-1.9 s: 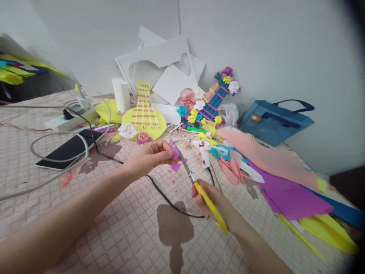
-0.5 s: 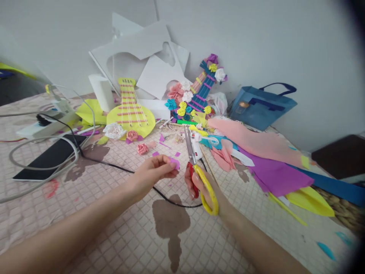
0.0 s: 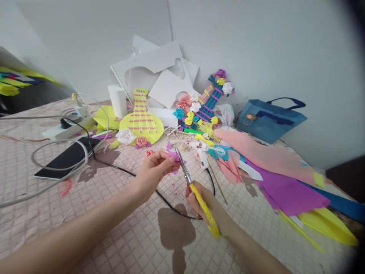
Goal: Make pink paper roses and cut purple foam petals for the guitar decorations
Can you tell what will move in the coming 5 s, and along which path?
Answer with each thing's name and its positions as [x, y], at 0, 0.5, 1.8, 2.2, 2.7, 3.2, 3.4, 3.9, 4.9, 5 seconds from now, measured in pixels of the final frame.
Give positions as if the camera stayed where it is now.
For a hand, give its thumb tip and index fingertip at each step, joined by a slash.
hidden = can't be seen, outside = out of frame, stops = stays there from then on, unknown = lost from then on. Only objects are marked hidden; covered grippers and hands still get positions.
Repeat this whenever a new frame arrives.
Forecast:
scissors with yellow and red handles: [193, 187] [193, 186] [195, 182] [196, 180] [198, 176] [201, 173] [202, 171] [202, 170] [204, 170] [206, 170]
small purple petal: [174, 158] [173, 158] [172, 154] [163, 164] [166, 164] stops
small purple petal: [174, 169] [174, 169] [174, 169] [174, 169] [174, 169] [175, 168] [176, 165] [191, 182] [191, 186] [189, 182]
left hand: [177, 159]/[171, 161] [177, 159]/[172, 162] [173, 154]/[168, 157] [160, 162]/[158, 167] [165, 160]/[167, 164] [174, 169]/[174, 168] [174, 165]/[175, 165] [187, 179]/[187, 181] [184, 183]/[190, 184] [180, 179]/[188, 176]
right hand: [183, 195]/[191, 200] [182, 194]/[193, 200] [191, 188]/[192, 196] [191, 186]/[192, 193] [192, 182]/[193, 188] [194, 179]/[195, 186] [194, 177]/[196, 183] [191, 179]/[195, 183] [190, 185]/[197, 182] [192, 185]/[198, 181]

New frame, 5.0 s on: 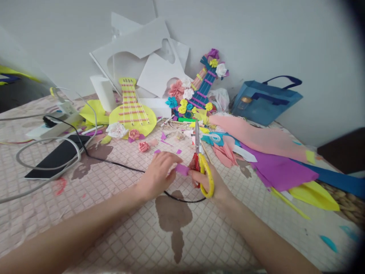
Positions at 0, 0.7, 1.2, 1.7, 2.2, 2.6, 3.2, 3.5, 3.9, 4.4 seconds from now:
scissors with yellow and red handles: [199, 157] [199, 157] [197, 157] [195, 160] [193, 161] [192, 162] [194, 161] [194, 161] [193, 161] [228, 146]
small purple petal: [182, 170] [182, 173] [185, 174] [185, 176] [184, 178] [183, 178] [182, 178] [184, 177] [185, 177] [170, 162]
left hand: [174, 168]/[181, 164] [182, 170]/[178, 163] [182, 175]/[183, 173] [185, 179]/[181, 177] [183, 182]/[181, 179] [184, 184]/[181, 177] [186, 185]/[182, 176] [190, 178]/[183, 182] [188, 177]/[183, 180] [173, 161]/[170, 163]
right hand: [186, 172]/[192, 168] [186, 172]/[191, 169] [186, 174]/[191, 169] [185, 178]/[189, 171] [183, 179]/[189, 171] [181, 179]/[188, 171] [181, 178]/[189, 172] [183, 176]/[189, 171] [183, 175]/[190, 170] [225, 149]/[229, 148]

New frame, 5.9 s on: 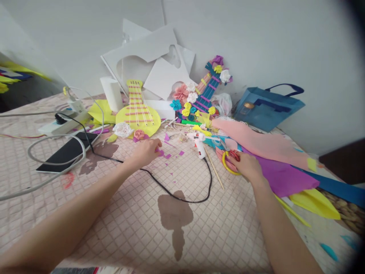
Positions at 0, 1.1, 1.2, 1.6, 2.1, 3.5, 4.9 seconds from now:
small purple petal: [159, 152] [183, 171] [183, 171] [184, 168] [182, 170] [174, 171] [174, 171]
left hand: [159, 152]/[160, 148] [183, 174]/[180, 171] [184, 174]/[181, 169] [184, 168]/[182, 166] [184, 174]/[183, 169] [149, 143]/[147, 139] [154, 149]/[154, 142]
right hand: [227, 155]/[233, 156] [186, 173]/[189, 172] [178, 178]/[184, 178] [182, 173]/[187, 176] [185, 171]/[188, 177] [197, 164]/[197, 168] [199, 162]/[196, 162]

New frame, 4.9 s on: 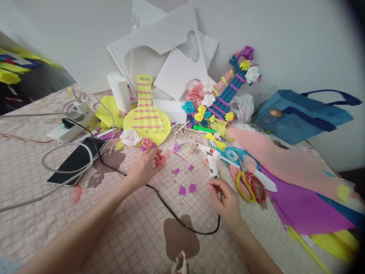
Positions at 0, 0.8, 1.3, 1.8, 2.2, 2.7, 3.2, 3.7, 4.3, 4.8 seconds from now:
pink paper rose: [159, 160] [151, 130] [151, 131] [152, 131] [151, 132] [151, 131] [152, 131] [164, 134] [176, 143] [178, 144]
left hand: [163, 163]/[162, 155] [154, 135]/[152, 130] [151, 135]/[152, 130] [155, 135]/[152, 131] [155, 137]/[149, 128] [152, 133]/[146, 129] [155, 135]/[151, 131] [162, 136]/[166, 138] [169, 145]/[174, 145] [173, 148]/[178, 147]
right hand: [211, 186]/[208, 185] [214, 191]/[211, 191] [213, 190]/[211, 190] [215, 190]/[212, 190] [215, 190]/[212, 188] [214, 190]/[212, 189] [217, 188]/[215, 187] [207, 162]/[209, 158] [209, 169]/[202, 171] [203, 172]/[205, 181]

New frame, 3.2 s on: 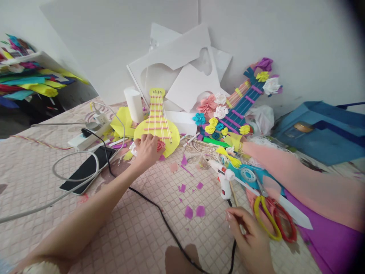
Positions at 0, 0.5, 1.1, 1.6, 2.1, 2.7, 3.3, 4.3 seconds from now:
pink paper rose: [160, 145] [171, 154] [178, 163] [181, 166] [181, 165] [181, 167] [179, 165] [159, 143]
white hot glue gun: [224, 176] [224, 174] [226, 185] [220, 186] [219, 186] [220, 187] [219, 186] [223, 184]
left hand: [164, 147]/[160, 143] [169, 152]/[174, 153] [177, 162]/[182, 161] [181, 166]/[187, 164] [179, 165]/[185, 163] [180, 166]/[186, 164] [177, 165]/[183, 163] [162, 145]/[159, 140]
right hand: [231, 217]/[228, 214] [219, 181]/[221, 176] [221, 195]/[213, 195] [214, 197]/[216, 208] [212, 197]/[213, 203] [213, 197]/[214, 204] [211, 196]/[209, 198] [217, 190]/[219, 202]

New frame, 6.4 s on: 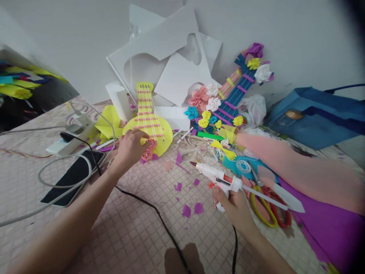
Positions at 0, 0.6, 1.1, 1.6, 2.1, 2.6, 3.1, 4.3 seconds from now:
white hot glue gun: [220, 178] [220, 178] [219, 179] [219, 179] [231, 178] [238, 182] [223, 177] [225, 182]
left hand: [151, 142]/[150, 140] [149, 139]/[150, 138] [148, 142]/[149, 143] [152, 143]/[152, 143] [166, 171]/[168, 174] [176, 191]/[175, 194] [176, 195]/[171, 202] [171, 196]/[165, 205]
right hand: [213, 185]/[211, 190] [213, 186]/[217, 197] [213, 186]/[216, 197] [214, 186]/[217, 199] [224, 185]/[224, 198] [229, 190]/[229, 199] [219, 183]/[217, 177] [252, 196]/[244, 192]

